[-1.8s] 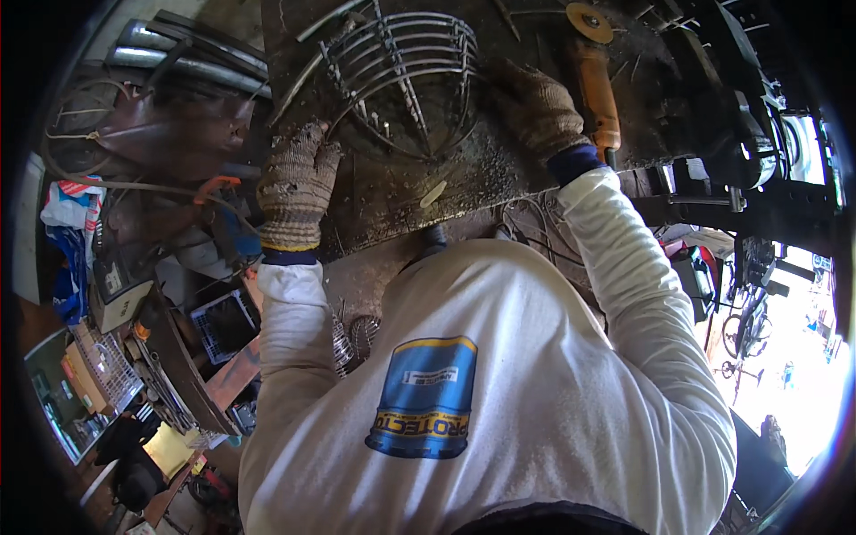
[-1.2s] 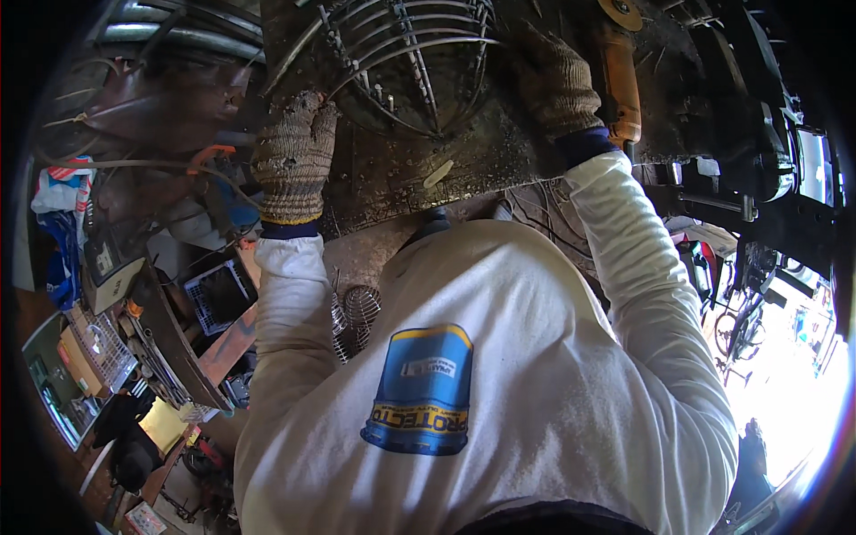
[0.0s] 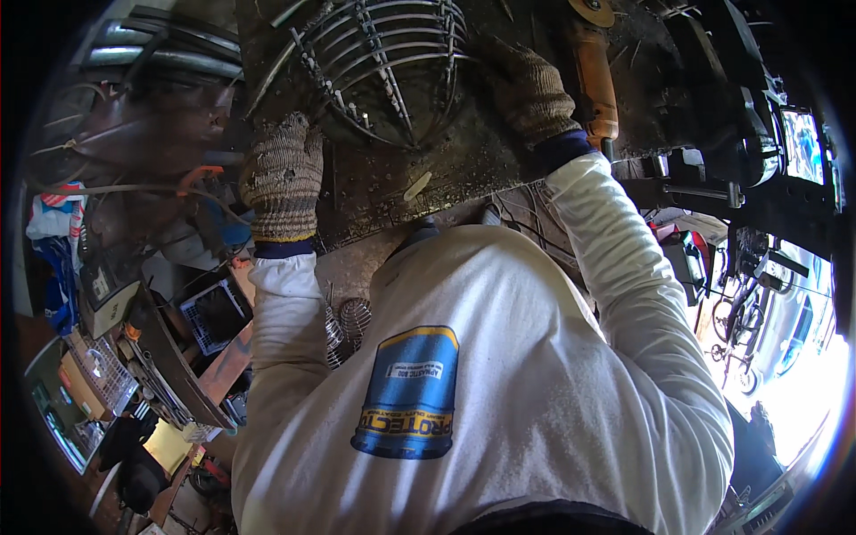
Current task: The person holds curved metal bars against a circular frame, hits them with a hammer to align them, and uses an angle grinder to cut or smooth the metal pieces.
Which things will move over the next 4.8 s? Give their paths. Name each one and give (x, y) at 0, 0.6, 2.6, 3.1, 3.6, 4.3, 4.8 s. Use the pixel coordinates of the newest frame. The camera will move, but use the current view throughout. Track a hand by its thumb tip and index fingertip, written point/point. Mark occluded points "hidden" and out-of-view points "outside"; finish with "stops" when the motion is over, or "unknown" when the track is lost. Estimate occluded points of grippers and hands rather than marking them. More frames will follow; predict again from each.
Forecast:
curved metal bar: (391, 63) (397, 60) (383, 78) (410, 67) (405, 74) (413, 79) (394, 83)
metal-handled hammer: hidden hidden hidden (638, 109) (552, 90) (541, 108) (432, 73)
left hand: (315, 130)/(294, 119) (304, 125)/(288, 122) (335, 123)/(274, 137) (317, 128)/(290, 120) (333, 135)/(313, 121) (336, 142)/(314, 127) (333, 129)/(272, 125)
right hand: (477, 68)/(482, 44) (512, 107)/(521, 75) outside outside (527, 136)/(546, 90) (535, 121)/(524, 118) (463, 106)/(481, 58)

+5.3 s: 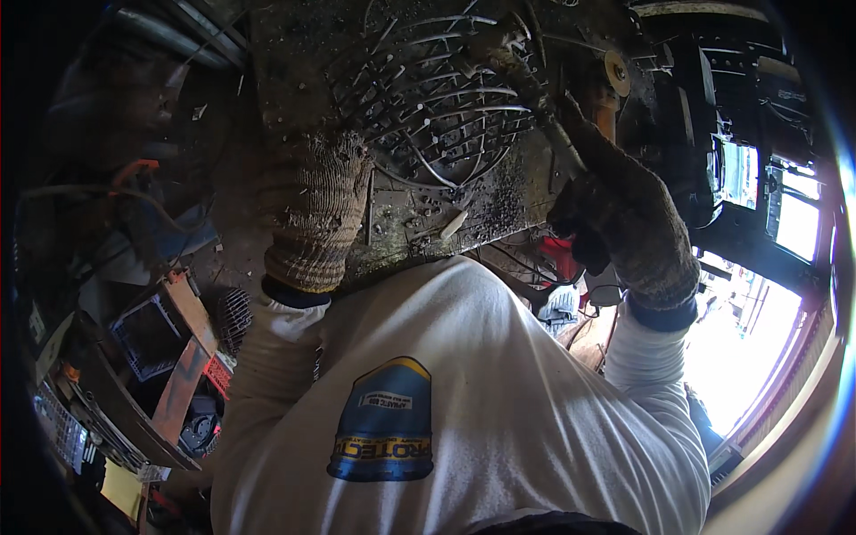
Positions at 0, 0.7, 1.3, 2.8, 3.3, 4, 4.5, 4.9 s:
curved metal bar: (448, 112) (445, 113) (379, 44) (332, 45) (338, 42) (363, 24) (377, 21) (376, 28)
metal-handled hammer: (548, 120) (555, 127) (657, 188) (604, 142) (605, 154) (581, 131) (589, 153) (596, 146)
left hand: (354, 157)/(318, 128) (366, 164)/(308, 132) (344, 111)/(345, 80) (305, 150)/(292, 132) (311, 145)/(298, 131) (322, 139)/(308, 117) (317, 149)/(321, 128) (319, 148)/(314, 124)
right hand: (579, 190)/(563, 123) (576, 208)/(559, 137) (719, 173)/(698, 107) (563, 88)/(570, 8) (531, 122)/(574, 53) (517, 109)/(542, 66) (551, 153)/(518, 103) (524, 131)/(516, 91)

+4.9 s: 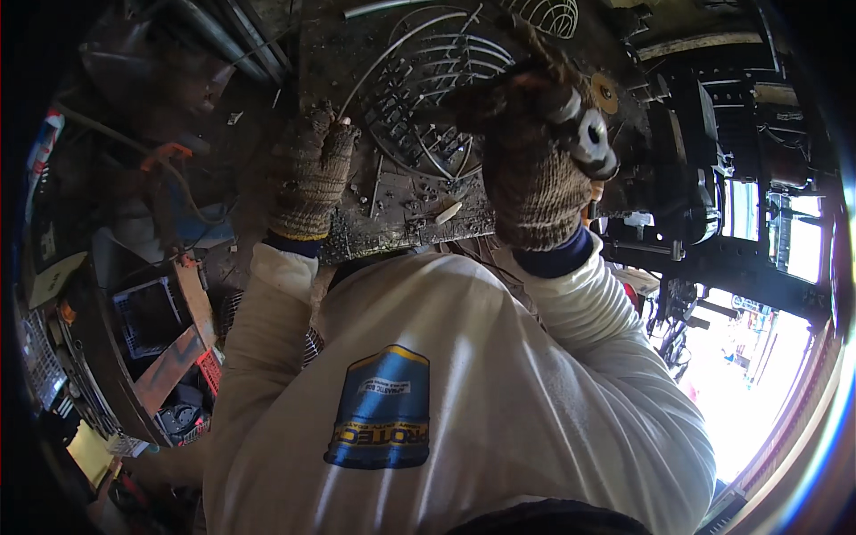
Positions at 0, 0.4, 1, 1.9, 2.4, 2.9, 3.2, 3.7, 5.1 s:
curved metal bar: (397, 44) (394, 41) (388, 39) (370, 32) (374, 43) (378, 53) (370, 47) stops
metal-handled hammer: (551, 110) (551, 99) (541, 132) (545, 104) (491, 129) (490, 113) (470, 114) (492, 118) (459, 79)
left hand: (342, 136)/(341, 113) (342, 139)/(349, 121) (343, 125)/(332, 107) (326, 143)/(322, 124) (325, 144)/(326, 133) (331, 154)/(328, 143) (332, 145)/(329, 135) (337, 147)/(327, 139) (335, 148)/(332, 144)
right hand: (491, 97)/(488, 75) (542, 87)/(506, 53) (550, 133)/(512, 97) (540, 92)/(509, 66) (481, 143)/(476, 115) (497, 154)/(486, 108) (497, 142)/(483, 93) (528, 150)/(505, 106) (507, 112)/(478, 76)

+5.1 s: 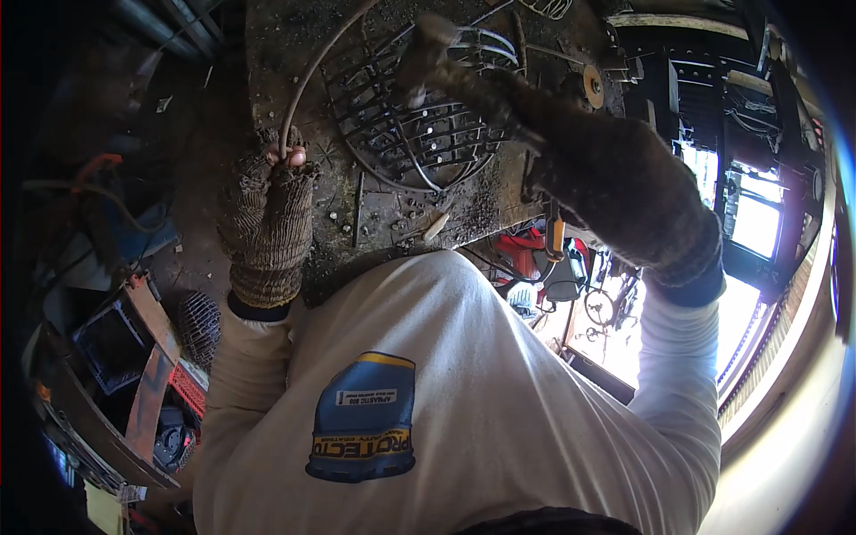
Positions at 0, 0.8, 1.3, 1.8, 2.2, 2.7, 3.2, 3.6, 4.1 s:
curved metal bar: (340, 35) (329, 50) (314, 35) (328, 30) (322, 31) (316, 33) (316, 32) (323, 29) (312, 33)
metal-handled hammer: (488, 107) (484, 91) (448, 99) (476, 121) (471, 112) (479, 130) (505, 145) (522, 139) (551, 96)
left hand: (301, 164)/(298, 161) (303, 156)/(293, 149) (280, 170)/(273, 154) (297, 160)/(286, 150) (293, 163)/(281, 147) (297, 165)/(279, 155) (291, 172)/(280, 157) (294, 160)/(281, 156) (277, 174)/(276, 152)
right hand: (545, 164)/(512, 106) (522, 191)/(482, 149) (538, 172)/(487, 117) (539, 162)/(521, 122) (548, 168)/(532, 131) (546, 177)/(527, 128) (548, 196)/(527, 123) (563, 193)/(546, 129) (578, 164)/(561, 92)

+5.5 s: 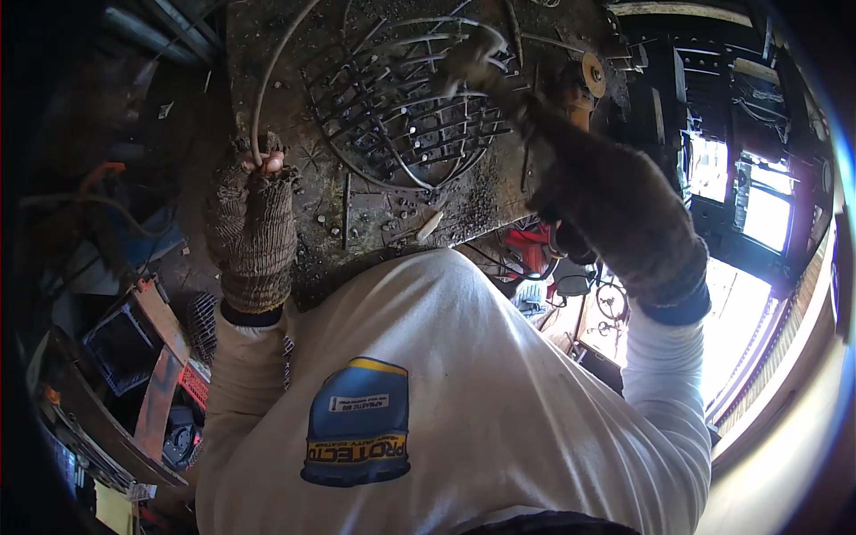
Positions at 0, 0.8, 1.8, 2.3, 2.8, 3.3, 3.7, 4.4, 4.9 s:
curved metal bar: (294, 27) (395, 47) (436, 88) (439, 82) (426, 104) (429, 113) (433, 115) (427, 117) (416, 113)
metal-handled hammer: (516, 112) (520, 203) (510, 214) stops
left hand: (269, 169)/(269, 153) (249, 188)/(253, 171) (286, 177)/(287, 152) (305, 162)/(295, 148) (318, 164)/(302, 147) (318, 161)/(303, 141) (324, 165)/(309, 146) (311, 169)/(298, 149) (304, 165)/(288, 151)
right hand: (539, 189)/(517, 120) (518, 235)/(531, 188) (534, 131)/(541, 92) (534, 120)/(530, 90) (509, 128)/(503, 101) (507, 125)/(504, 96) (509, 126)/(507, 95) (508, 126)/(505, 97) (492, 126)/(495, 96)

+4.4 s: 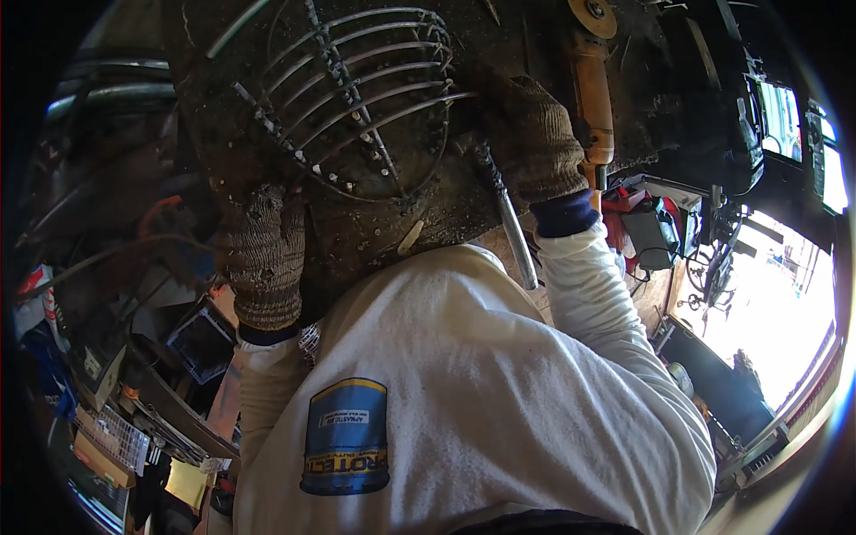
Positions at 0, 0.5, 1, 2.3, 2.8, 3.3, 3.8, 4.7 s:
curved metal bar: (381, 122) (371, 121) (364, 113) (319, 54) (273, 40) (254, 45) (240, 46) (244, 39)
metal-handled hammer: (503, 203) (503, 203) (503, 203) (560, 195) (559, 110) (583, 117) (588, 138) (584, 120)
left hand: (292, 201)/(274, 187) (283, 199)/(265, 193) (258, 202)/(246, 195) (255, 212)/(243, 196) (246, 213)/(231, 201) (248, 215)/(232, 205) (244, 216)/(231, 211) (239, 214)/(231, 208)
right hand: (482, 103)/(467, 69) (466, 108)/(463, 70) (462, 113)/(463, 73) (553, 197)/(533, 146) (554, 135)/(541, 107) (565, 106)/(544, 95) (568, 127)/(559, 97) (571, 114)/(551, 91)

